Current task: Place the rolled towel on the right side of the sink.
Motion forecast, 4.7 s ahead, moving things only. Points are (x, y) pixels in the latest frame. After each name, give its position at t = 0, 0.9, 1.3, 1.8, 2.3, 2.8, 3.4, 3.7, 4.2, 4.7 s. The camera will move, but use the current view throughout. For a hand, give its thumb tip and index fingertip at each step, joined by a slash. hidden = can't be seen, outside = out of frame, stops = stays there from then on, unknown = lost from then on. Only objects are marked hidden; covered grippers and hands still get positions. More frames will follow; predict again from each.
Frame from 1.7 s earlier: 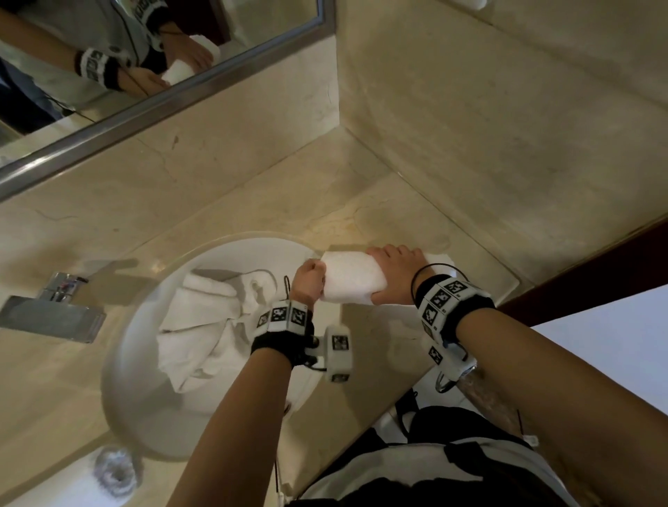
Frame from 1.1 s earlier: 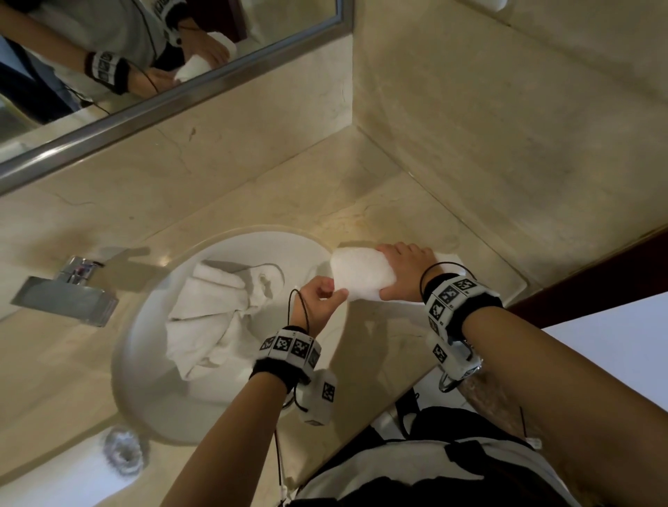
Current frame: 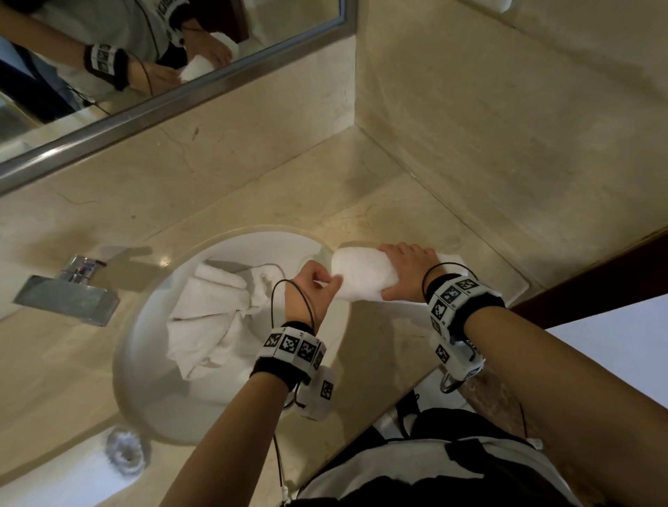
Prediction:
small rolled white towel: (388, 275) (391, 276) (399, 278) (405, 281) (403, 281) (405, 290) (398, 290) (398, 292) (398, 285) (399, 278)
left hand: (339, 274)/(332, 277) (346, 279)/(337, 276) (359, 292)/(345, 286) (326, 269)/(344, 273) (340, 262)/(345, 266) (347, 249)/(345, 263) (347, 259)/(352, 268) (319, 286)/(321, 285) (345, 303)/(340, 296) (342, 287)/(343, 285)
right hand: (379, 292)/(380, 247) (385, 295)/(379, 246) (440, 315)/(416, 256) (453, 313)/(454, 249) (453, 310)/(457, 262) (466, 265)/(458, 267) (448, 264)/(447, 272) (445, 268)/(447, 258) (418, 272)/(412, 262) (422, 260)/(416, 256)

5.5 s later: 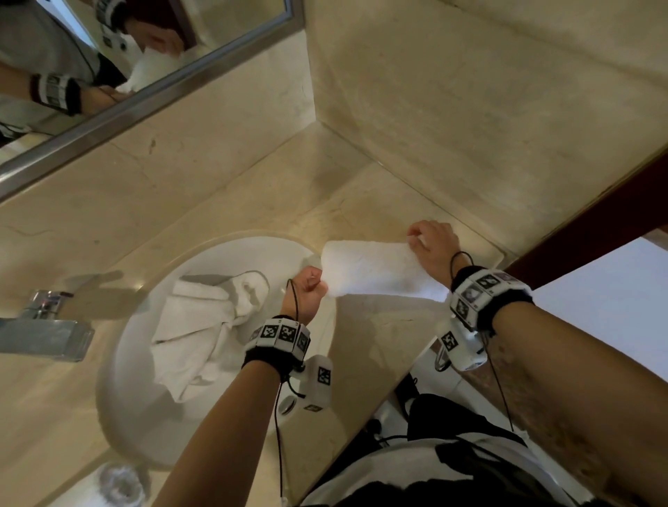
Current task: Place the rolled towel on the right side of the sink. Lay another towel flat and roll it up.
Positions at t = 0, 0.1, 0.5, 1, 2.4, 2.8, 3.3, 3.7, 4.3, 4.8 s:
small rolled white towel: (382, 269) (384, 266) (385, 270) (385, 262) (426, 205) stops
white towel with red flower logo: (200, 331) (200, 331) (200, 331) (200, 331) (200, 331) (200, 331) (200, 331) (200, 331) (198, 301) (216, 262)
left hand: (326, 286)/(325, 286) (326, 278)/(323, 281) (334, 288)/(327, 284) (363, 257)/(344, 255) (364, 182)/(369, 189) (233, 270)/(231, 268) (169, 382)/(177, 390) (181, 377)/(187, 381) (198, 290)/(213, 293) (161, 212)/(159, 203)
right hand: (412, 239)/(411, 234) (424, 249)/(436, 233) (432, 295)/(435, 256) (415, 312)/(424, 268) (427, 214)/(416, 211) (318, 252)/(309, 257) (251, 301)/(242, 314) (249, 303)/(242, 314) (219, 318)/(211, 292) (224, 222)/(217, 234)

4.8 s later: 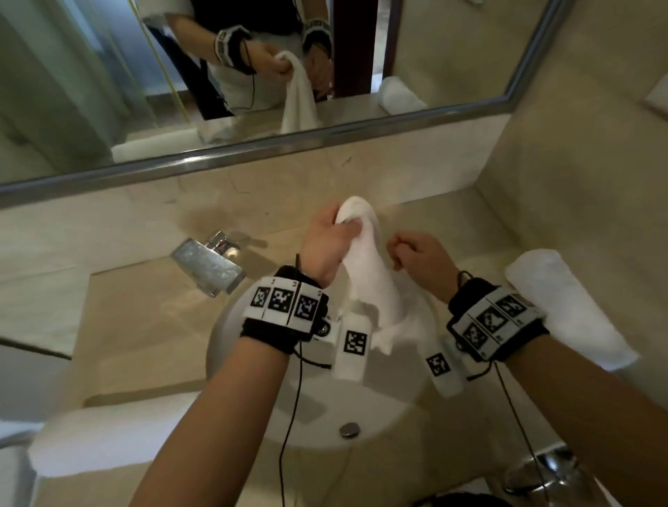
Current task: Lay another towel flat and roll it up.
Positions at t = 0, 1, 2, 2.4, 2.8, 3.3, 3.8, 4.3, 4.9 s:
white towel with red flower logo: (372, 277) (429, 293) (467, 221) (533, 17) (518, 200) (452, 340) (435, 345) (435, 345) (442, 337)
left hand: (366, 222)/(365, 214) (471, 195)/(451, 162) (370, 38)/(382, 41) outside (409, 70)/(414, 64) (378, 353)/(386, 360) (381, 344)/(391, 354) (396, 236)/(396, 243) (418, 249)/(405, 238)
right hand: (393, 247)/(387, 255) (445, 170)/(441, 160) (624, 73)/(634, 114) outside outside (533, 445)/(563, 453) (471, 359)/(457, 363) (498, 241)/(491, 245) (470, 228)/(481, 236)

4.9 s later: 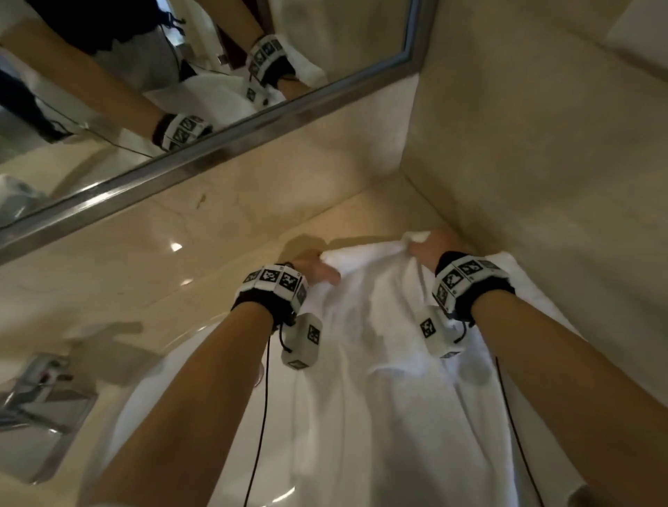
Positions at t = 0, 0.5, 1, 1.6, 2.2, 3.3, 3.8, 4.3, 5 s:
white towel with red flower logo: (397, 376) (406, 362) (413, 400) (369, 332) (361, 350) (381, 379) (379, 411) (378, 439) (380, 469)
left hand: (341, 284)/(326, 265) (355, 321)/(358, 321) (364, 345)/(363, 340) (326, 289)/(306, 256) (326, 430)/(324, 433) (308, 466)/(316, 460) outside outside outside
right hand: (400, 238)/(417, 240) (438, 212)/(425, 200) (430, 286)/(438, 278) (445, 257)/(457, 224) (432, 465)/(451, 467) outside outside outside outside

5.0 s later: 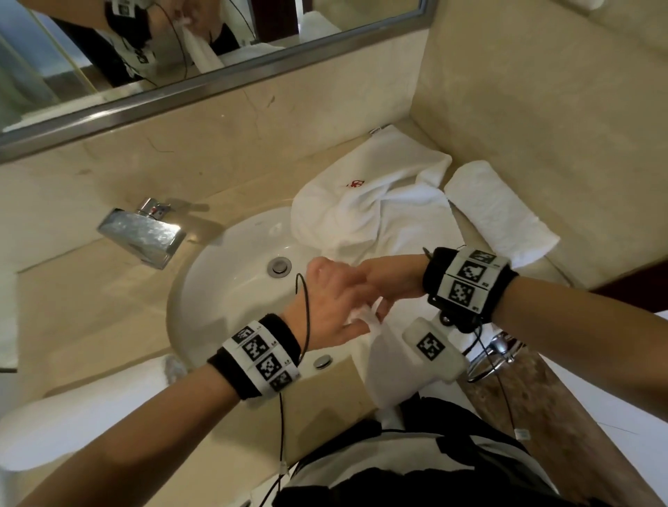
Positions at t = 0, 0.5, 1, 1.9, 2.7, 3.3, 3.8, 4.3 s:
white towel with red flower logo: (391, 240) (412, 253) (432, 284) (395, 257) (403, 240) (398, 240) (405, 236) (418, 252)
left hand: (379, 311)/(375, 285) (377, 277)/(379, 274) (429, 225)/(443, 233) (363, 249)/(352, 243) (327, 197)/(342, 209) (315, 183)/(289, 188) (320, 78)/(325, 85) (385, 169)/(378, 174)
right hand: (355, 304)/(350, 308) (473, 325)/(462, 306) (548, 388)/(500, 366) (412, 266)/(412, 247) (405, 277)/(393, 266) (415, 240)/(424, 235) (423, 251)/(428, 262) (460, 250)/(467, 250)

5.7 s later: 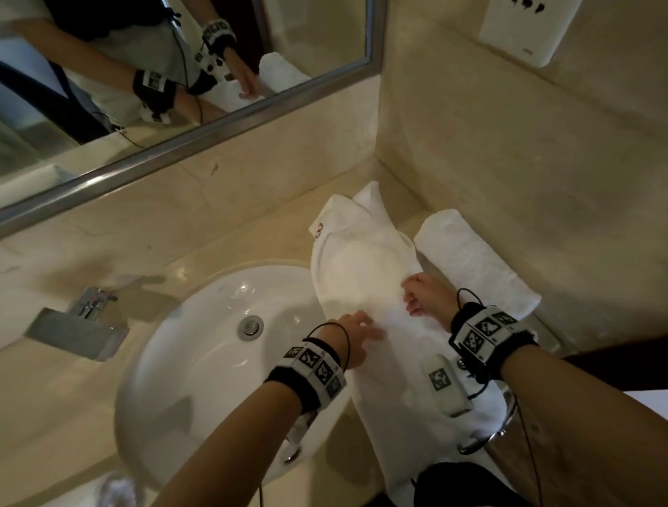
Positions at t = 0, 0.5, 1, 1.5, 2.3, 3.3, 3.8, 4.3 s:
white towel with red flower logo: (388, 335) (387, 335) (383, 326) (378, 324) (381, 338) (382, 331) (383, 331) (378, 334)
left hand: (360, 347)/(382, 331) (326, 252)/(313, 239) (334, 231)/(342, 227) (245, 258)/(251, 261) (325, 286)/(313, 278) (317, 230)/(309, 238) (304, 230)/(297, 238) (314, 227)/(308, 226)
right hand: (405, 284)/(403, 289) (395, 269)/(404, 253) (387, 265)/(393, 255) (363, 298)/(357, 295) (361, 302)/(368, 309) (391, 268)/(400, 270) (384, 265)/(396, 275) (389, 259)/(397, 263)

